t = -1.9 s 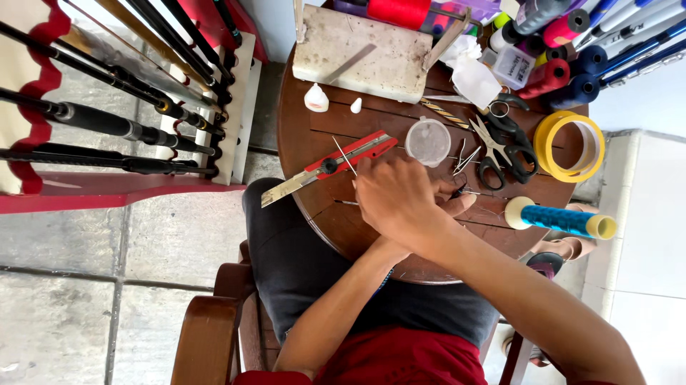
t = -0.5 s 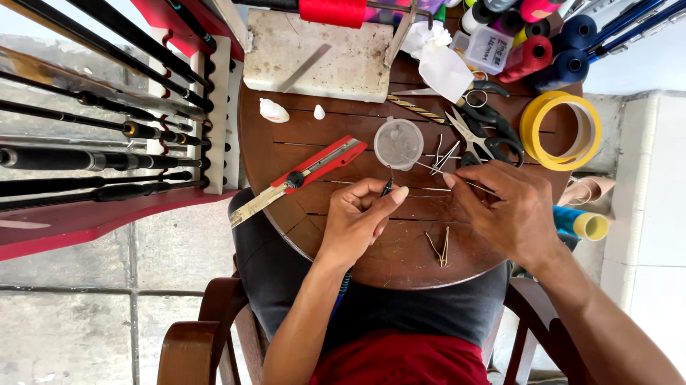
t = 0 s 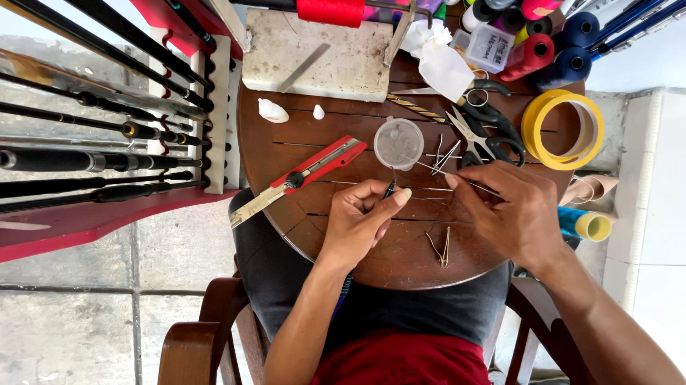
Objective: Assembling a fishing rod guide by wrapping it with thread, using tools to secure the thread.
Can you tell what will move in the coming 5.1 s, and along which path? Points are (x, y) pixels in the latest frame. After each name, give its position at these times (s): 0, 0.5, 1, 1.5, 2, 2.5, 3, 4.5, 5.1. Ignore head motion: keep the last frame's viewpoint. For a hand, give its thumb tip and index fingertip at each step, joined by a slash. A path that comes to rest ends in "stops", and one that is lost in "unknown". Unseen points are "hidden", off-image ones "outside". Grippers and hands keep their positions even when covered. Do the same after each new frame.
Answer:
black and blue fishing rod section: (389, 190) (396, 203) (397, 203) (397, 204) (397, 205) (435, 218) (433, 216) (421, 217) (421, 222)
thin applicator stick: (458, 179) (465, 235) (460, 232) (462, 233) (463, 232) (462, 171) (451, 174) (503, 200) (521, 229)
left hand: (406, 197)/(405, 195) (412, 209)/(408, 213) (414, 210)/(408, 216) (413, 210)/(407, 219) (414, 210)/(407, 218) (451, 218)/(447, 227) (447, 217)/(444, 227) (438, 219)/(435, 219) (445, 227)/(434, 206)
right hand: (458, 174)/(455, 176) (468, 243)/(479, 240) (461, 234)/(473, 236) (466, 235)/(477, 237) (467, 237)/(478, 236) (470, 173)/(478, 176) (450, 172)/(454, 170) (513, 204)/(525, 202) (529, 243)/(544, 232)

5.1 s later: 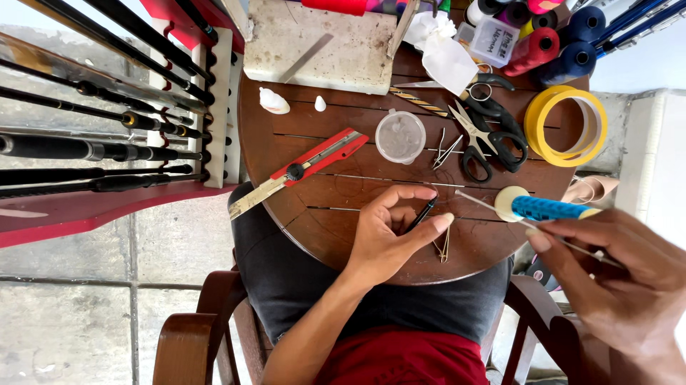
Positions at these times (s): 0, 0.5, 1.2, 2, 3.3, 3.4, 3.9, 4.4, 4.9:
black and blue fishing rod section: (421, 215) (414, 226) (415, 227) hidden (436, 222) (436, 222) (445, 226) stops
thin applicator stick: (523, 221) (492, 240) (491, 240) (312, 160) (330, 180) stops
gold nail clipper: (444, 246) (444, 246) (444, 246) hidden (483, 276) (504, 275) (505, 243) (491, 246) (488, 245)
left hand: (446, 219)/(435, 199) (382, 190)/(422, 189) (379, 189)/(423, 190) (447, 207)/(448, 191) (456, 239)/(459, 218) (456, 239)/(461, 224) (463, 245)/(463, 244) stops
right hand: (531, 236)/(546, 224) (499, 249)/(516, 249) (498, 248)/(513, 249) (333, 189)/(349, 186) (470, 298)/(477, 287) (494, 301)/(496, 285) (489, 268)/(532, 244) (475, 269)/(509, 243) (476, 267)/(508, 240)

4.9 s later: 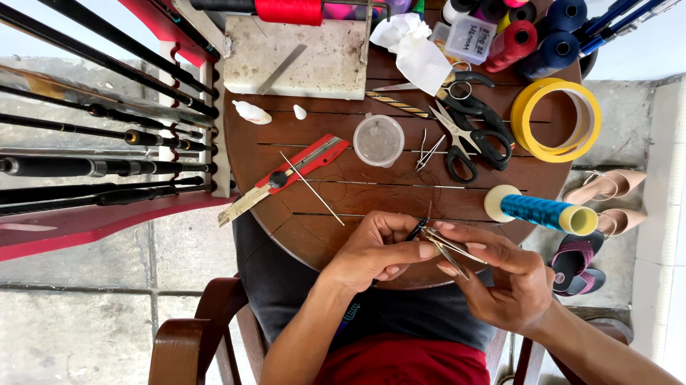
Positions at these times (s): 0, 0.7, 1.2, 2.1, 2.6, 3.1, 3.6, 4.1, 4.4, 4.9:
black and blue fishing rod section: (416, 230) (408, 223) (384, 216) (385, 206) (396, 216) (388, 236) (408, 210) (407, 224) (410, 229) (413, 235)
gold nail clipper: (449, 247) (469, 242) (428, 250) stops
left hand: (433, 251)/(436, 247) (428, 239)/(432, 238) (409, 225)/(413, 223) (395, 219)/(394, 210) (410, 226)/(406, 220) (402, 253)/(366, 274) (410, 222)/(407, 209) (415, 224)/(412, 204) (420, 231)/(422, 206) (421, 235)/(427, 214)
right hand: (450, 270)/(471, 242) (467, 272)/(504, 242) (418, 260)/(438, 250) (423, 226)/(419, 227) (396, 204)/(392, 204) (418, 175)/(416, 174) (436, 201)/(436, 201) (439, 223)/(442, 230) (446, 228)/(446, 236) (446, 229)/(447, 240)

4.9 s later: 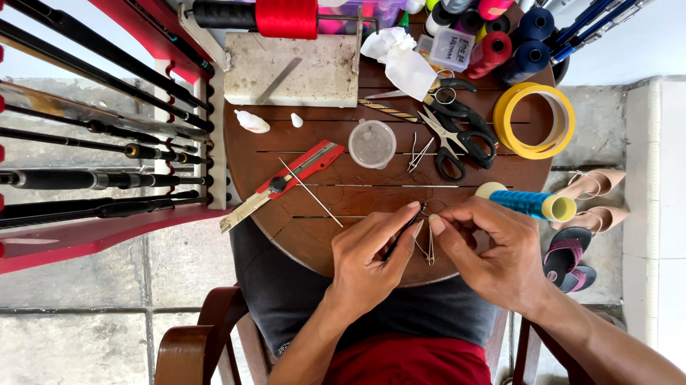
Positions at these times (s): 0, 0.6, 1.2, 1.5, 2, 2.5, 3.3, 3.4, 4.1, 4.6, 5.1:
black and blue fishing rod section: (407, 225) (409, 221) (413, 215) (413, 216) (414, 218) (411, 218) (406, 216) (407, 215) (416, 202) (402, 203) (399, 207)
thin applicator stick: (311, 192) (311, 192) (311, 192) (311, 192) (311, 192) (311, 192) (311, 192) (311, 192) (294, 165) (350, 165) (431, 165)
left hand: (415, 225)/(419, 204) (415, 224)/(419, 201) (415, 227)/(415, 202) (414, 233)/(414, 208) (416, 236)/(416, 209) (418, 236)/(413, 208) (412, 228)/(410, 209) (413, 225)/(411, 207) (401, 213)/(394, 210) (405, 212)/(407, 194) (403, 218)/(405, 199)
right hand: (438, 218)/(439, 228) (437, 220)/(438, 229) (439, 217)/(437, 222) (436, 216)/(436, 221) (425, 220)/(421, 225) (422, 228)/(418, 236) (422, 232)/(416, 220) (426, 236)/(420, 222) (314, 200)/(320, 188) (368, 150)/(366, 144) (430, 170)/(436, 164)

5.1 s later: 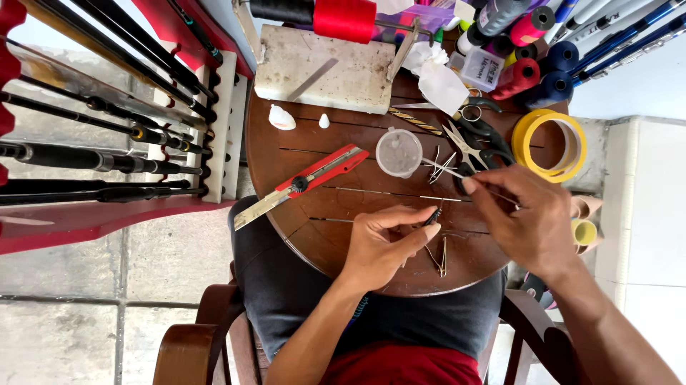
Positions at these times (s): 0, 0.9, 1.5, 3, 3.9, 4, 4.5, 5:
thin applicator stick: (467, 180) (447, 182) (486, 209) (496, 243) (490, 243) (489, 243) (497, 242) (390, 187)
left hand: (435, 229)/(436, 210) (432, 222)/(430, 202) (428, 221)/(429, 203) (430, 225)/(431, 207) (430, 224)/(432, 208) (432, 226)/(432, 208) (431, 224)/(432, 208) (427, 227)/(430, 231)
right hand: (466, 184)/(471, 179) (450, 181)/(449, 181) (494, 216)/(502, 215) (498, 252)/(514, 249) (495, 246)/(510, 250) (491, 247)/(505, 249) (499, 247)/(516, 247) (399, 213)/(412, 211)

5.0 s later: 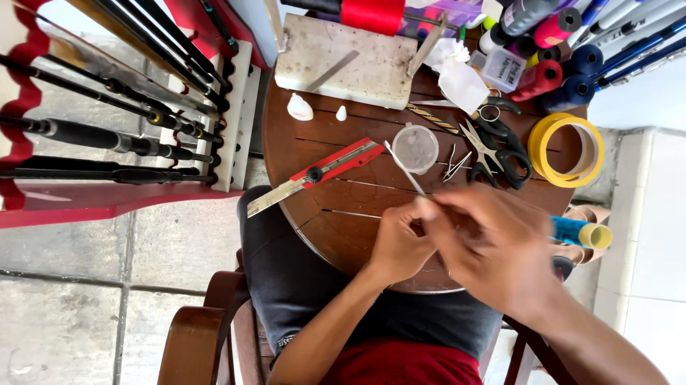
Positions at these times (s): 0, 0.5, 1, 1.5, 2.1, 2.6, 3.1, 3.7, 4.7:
black and blue fishing rod section: (455, 216) (467, 221) (451, 215) (464, 228) (460, 239) (461, 240) (462, 239) (460, 239) (458, 230)
thin applicator stick: (413, 181) (329, 165) (343, 187) stops
gold nail clipper: (449, 259) (449, 259) (449, 259) (447, 254) (514, 264) (494, 221) (487, 224) (482, 227) (516, 232)
left hand: (442, 224)/(445, 229) (454, 223)/(457, 220) (453, 228)/(452, 210) (469, 235)/(464, 208) (470, 234)/(468, 206) (471, 247)/(471, 224) (471, 244)/(471, 225) (470, 246)/(467, 226) (464, 238)/(462, 212)
right hand: (422, 206)/(434, 205) (346, 192)/(352, 190) (485, 264)/(492, 269) (443, 264)/(459, 248) (522, 294)/(529, 289) (516, 248)/(496, 205) (502, 253)/(486, 208) (504, 253)/(488, 211) (524, 263)/(533, 212)

